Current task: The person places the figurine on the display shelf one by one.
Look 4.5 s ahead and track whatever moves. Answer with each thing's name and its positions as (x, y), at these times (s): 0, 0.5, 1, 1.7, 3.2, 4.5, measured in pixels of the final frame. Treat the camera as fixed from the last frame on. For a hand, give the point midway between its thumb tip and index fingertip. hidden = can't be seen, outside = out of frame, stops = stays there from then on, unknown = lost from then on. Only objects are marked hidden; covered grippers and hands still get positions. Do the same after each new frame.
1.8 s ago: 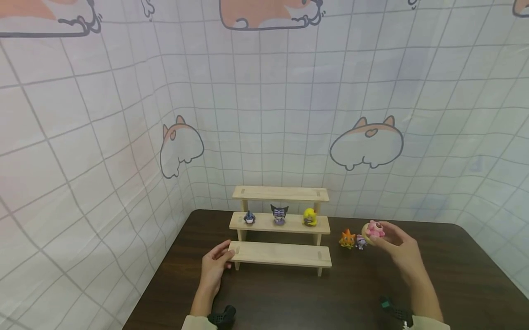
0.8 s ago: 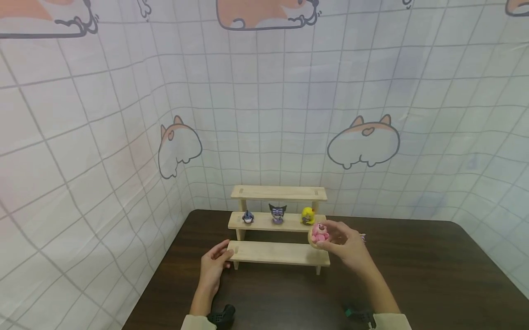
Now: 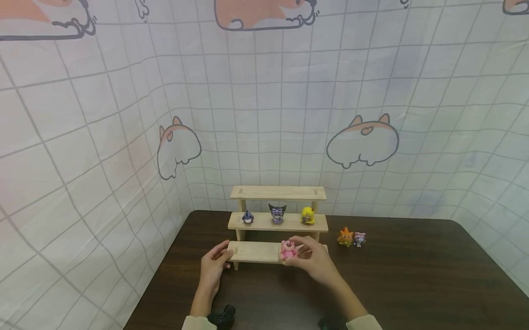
pink bear figurine: (288, 250) (272, 252) (260, 248) (252, 247) stops
right hand: (286, 246) (269, 247) (259, 243) (252, 241) (249, 241) (286, 251)

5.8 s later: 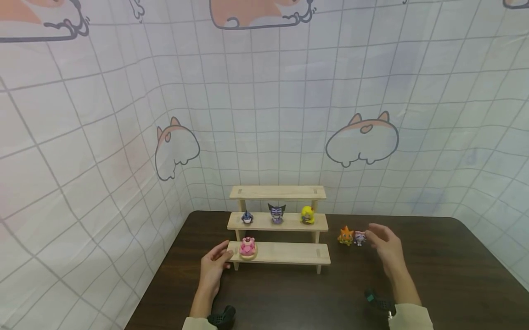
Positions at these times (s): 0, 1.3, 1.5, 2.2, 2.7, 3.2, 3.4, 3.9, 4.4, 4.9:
small pink and lilac figurine: (360, 238) (360, 238) (360, 238) (360, 238) (362, 235) (358, 229) (354, 228) (338, 229) (315, 234) (296, 243)
right hand: (363, 225) (355, 233) (355, 234) (356, 232) (356, 228) (353, 223) (348, 221) (332, 222) (310, 228) (292, 237)

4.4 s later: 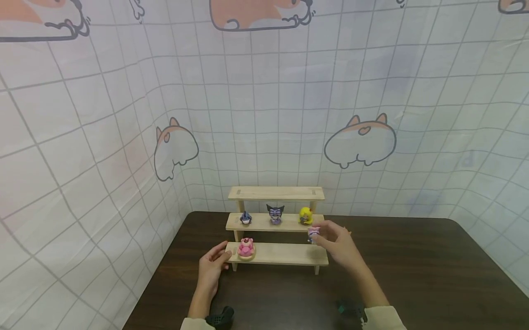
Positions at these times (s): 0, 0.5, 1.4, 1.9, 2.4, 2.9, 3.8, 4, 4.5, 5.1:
small pink and lilac figurine: (313, 235) (294, 244) (279, 248) stops
right hand: (309, 229) (290, 238) (276, 242) (274, 243) (275, 242) (274, 242) (281, 242) (289, 244) (320, 230) (345, 222)

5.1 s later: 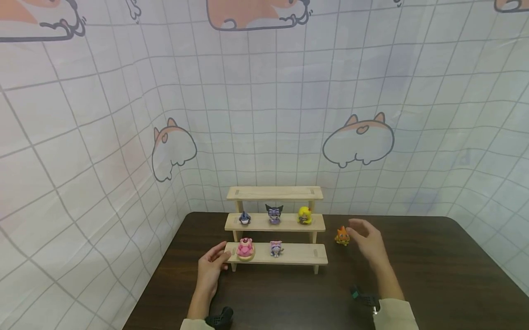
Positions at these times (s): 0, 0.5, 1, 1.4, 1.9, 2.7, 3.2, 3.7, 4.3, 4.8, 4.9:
orange spiky figurine: (342, 237) (342, 236) (342, 236) (342, 236) (343, 236) (343, 229) (342, 232) (333, 234) (313, 246) (307, 248) (307, 248)
right hand: (344, 221) (340, 230) (338, 231) (338, 232) (339, 231) (342, 223) (341, 226) (333, 228) (313, 240) (305, 242) (305, 242)

